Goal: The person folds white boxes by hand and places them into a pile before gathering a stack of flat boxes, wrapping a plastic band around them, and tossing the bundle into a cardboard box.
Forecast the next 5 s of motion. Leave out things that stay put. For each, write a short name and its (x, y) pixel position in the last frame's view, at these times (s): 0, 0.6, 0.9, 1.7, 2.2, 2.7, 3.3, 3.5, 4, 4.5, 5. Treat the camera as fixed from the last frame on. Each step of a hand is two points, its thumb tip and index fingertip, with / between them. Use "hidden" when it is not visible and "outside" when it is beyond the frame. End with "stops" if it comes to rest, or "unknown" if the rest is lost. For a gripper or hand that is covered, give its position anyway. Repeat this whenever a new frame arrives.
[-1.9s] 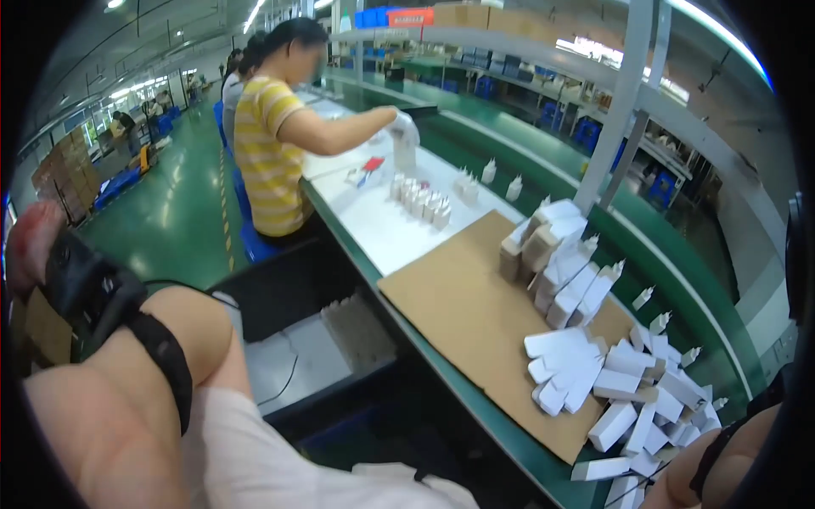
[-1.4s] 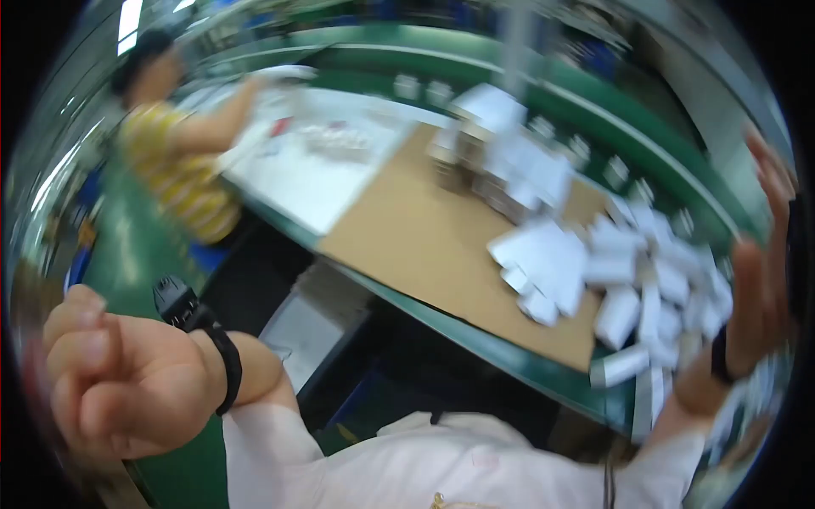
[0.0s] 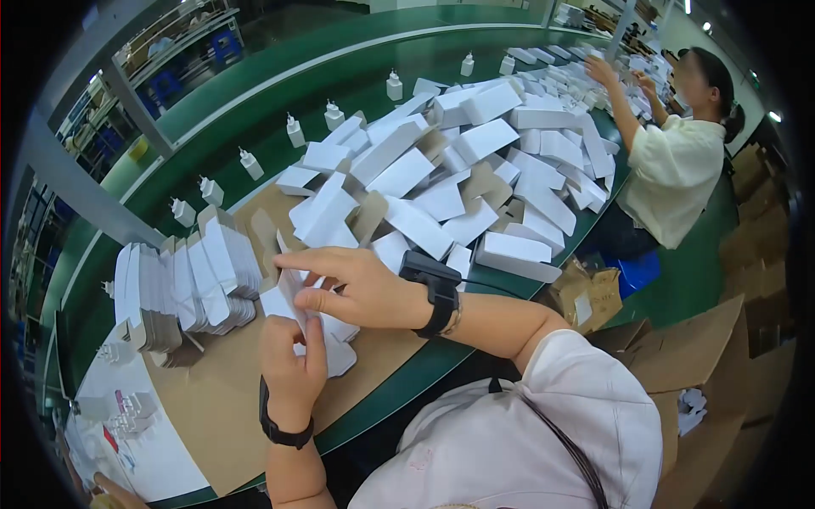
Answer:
white folding box: (290, 290) (325, 320) (331, 328) (318, 336) (322, 335) (337, 313) (212, 311) (227, 299) (292, 286) (387, 239) (408, 255)
left hand: (309, 318)/(300, 335) (329, 308)/(268, 277) (322, 306)/(288, 277) (335, 322)/(279, 270) (321, 314)/(284, 268) (346, 312)/(288, 284) (249, 302)/(227, 285) (254, 296)/(220, 279) (319, 305)/(257, 275) (446, 256)/(382, 213) (298, 323)/(251, 315)
right hand: (300, 308)/(279, 256) (312, 296)/(298, 255) (329, 272)/(315, 272) (329, 292)/(303, 281) (326, 294)/(294, 251) (318, 287)/(296, 266) (466, 299)/(453, 261) (454, 344)/(441, 306) (478, 306)/(469, 280) (518, 281)/(523, 260) (437, 315)/(426, 302)

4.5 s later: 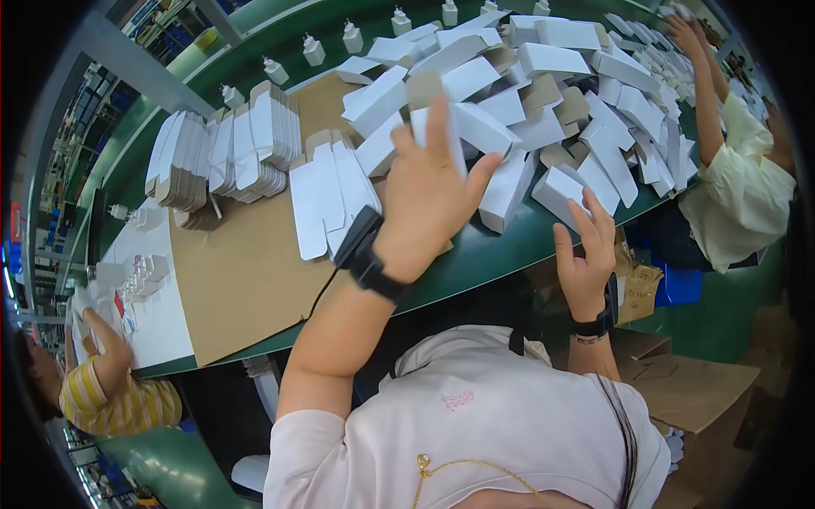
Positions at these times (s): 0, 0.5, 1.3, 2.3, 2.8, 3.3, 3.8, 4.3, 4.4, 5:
white folding box: (436, 130) (444, 154) stops
white folding box: hidden (312, 193) (334, 168) (327, 216) (320, 219) (391, 89) (441, 76) stops
white folding box: hidden hidden hidden hidden hidden (318, 203) (328, 203) (337, 189) (333, 181) (335, 217)
left hand: (493, 164)/(435, 101) (324, 200)/(280, 183) (354, 185)/(320, 163) (333, 206)/(306, 156) (330, 199)/(307, 154) (335, 193)/(293, 156) (330, 204)/(295, 170) (354, 208)/(323, 166) (359, 215)/(314, 151) (324, 195)/(310, 154)
right hand: (563, 223)/(573, 202) (466, 221)/(457, 202) (328, 177)/(334, 151) (342, 161)/(326, 147) (334, 184)/(314, 168) (437, 117)/(412, 62) (417, 157)/(407, 133) (334, 202)/(355, 169) (340, 207)/(353, 168) (338, 173)/(326, 151)

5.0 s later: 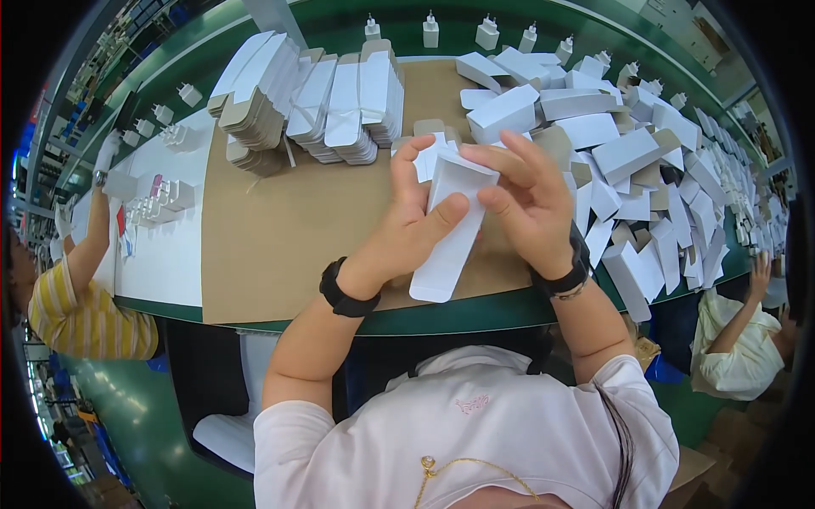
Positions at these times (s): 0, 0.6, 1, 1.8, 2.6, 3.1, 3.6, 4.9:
white folding box: (452, 223) (446, 222) (535, 137) (629, 125) stops
white folding box: hidden hidden (419, 186) (467, 190) (463, 233) (456, 221) (693, 147) (679, 127)
white folding box: hidden hidden hidden hidden hidden hidden (433, 207) (486, 209)
left hand: (463, 201)/(439, 144) (475, 231)/(439, 147) (443, 187)/(415, 135) (471, 213)/(457, 169) (480, 209)/(459, 150) (476, 210)/(446, 146) (444, 201)/(413, 146) (501, 242)/(477, 162)
right hand: (494, 187)/(483, 156) (491, 186)/(473, 160) (565, 164)/(576, 116) (484, 206)/(497, 166) (512, 191)/(491, 165) (501, 198)/(480, 167) (683, 175)/(706, 145) (506, 211)/(521, 199)

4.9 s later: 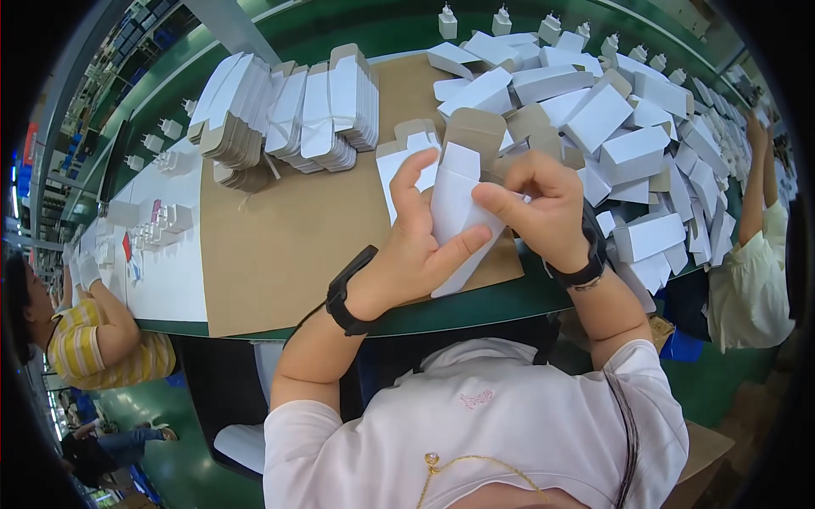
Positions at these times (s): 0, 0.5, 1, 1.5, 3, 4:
white folding box: (462, 204) (460, 235) (451, 234) (564, 120) (643, 134) (643, 134)
white folding box: hidden hidden hidden (414, 190) (455, 229) (448, 233)
left hand: (479, 236)/(444, 157) (460, 219)/(441, 159) (456, 228)/(432, 158) (440, 201)/(397, 142) (472, 224)/(442, 159) (473, 231)/(434, 156)
right hand: (480, 204)/(496, 189) (488, 193)/(472, 163) (489, 188)/(468, 170) (592, 139)/(615, 109) (485, 187)/(482, 173) (486, 194)/(463, 168)

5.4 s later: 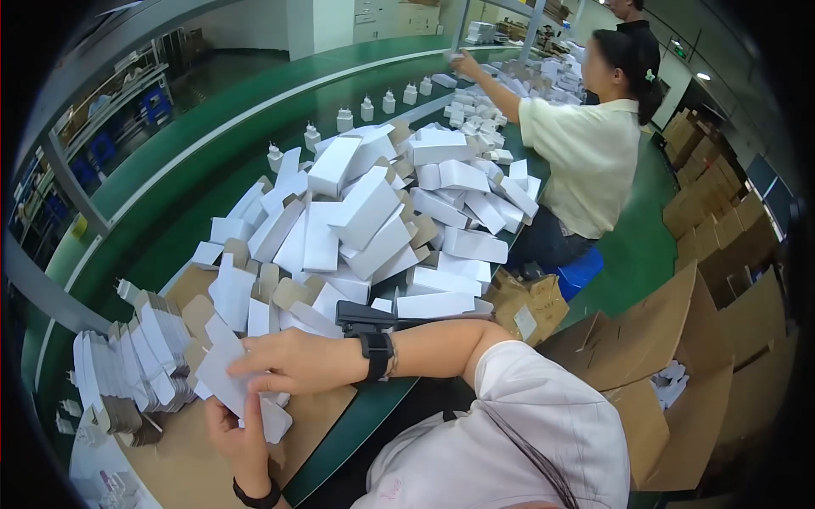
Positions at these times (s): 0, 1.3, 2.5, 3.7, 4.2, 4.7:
white folding box: (227, 363) (273, 411) (233, 369) (242, 267) stops
white folding box: hidden hidden (235, 395) (254, 378) (261, 404) (251, 399)
left hand: (253, 395)/(237, 388) (265, 407)/(223, 376) (247, 382)/(205, 362) (281, 379)/(226, 345) (265, 376)/(232, 343) (257, 373)/(226, 339)
right hand: (264, 396)/(231, 359) (254, 393)/(244, 377) (271, 328)/(247, 293) (252, 356)/(243, 335) (260, 359)/(239, 340) (271, 355)/(244, 342)

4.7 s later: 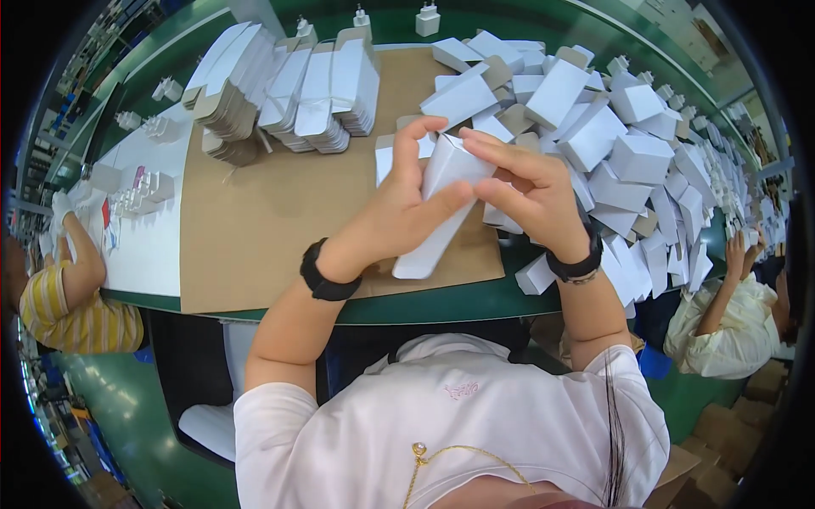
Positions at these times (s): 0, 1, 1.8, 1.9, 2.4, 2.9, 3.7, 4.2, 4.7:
white folding box: (442, 204) (636, 124) stops
white folding box: (387, 159) (449, 154) (452, 214) (451, 214) (440, 208) (601, 85) (550, 84) stops
white folding box: hidden hidden hidden hidden hidden (397, 205) (438, 179) (464, 168) (461, 217)
left hand: (468, 186)/(442, 128) (455, 188)/(429, 160) (468, 188)/(443, 136) (468, 186)/(439, 132) (470, 199)/(437, 134) (414, 179)/(380, 128) (450, 182)/(420, 150) (490, 242)/(450, 129) (476, 206)/(444, 143)
right hand: (490, 182)/(473, 147) (466, 174)/(468, 132) (483, 185)/(473, 159) (498, 182)/(483, 153) (489, 179)/(469, 158) (591, 112)/(598, 89) (455, 192)/(458, 144) (464, 192)/(496, 181) (482, 187)/(473, 167)

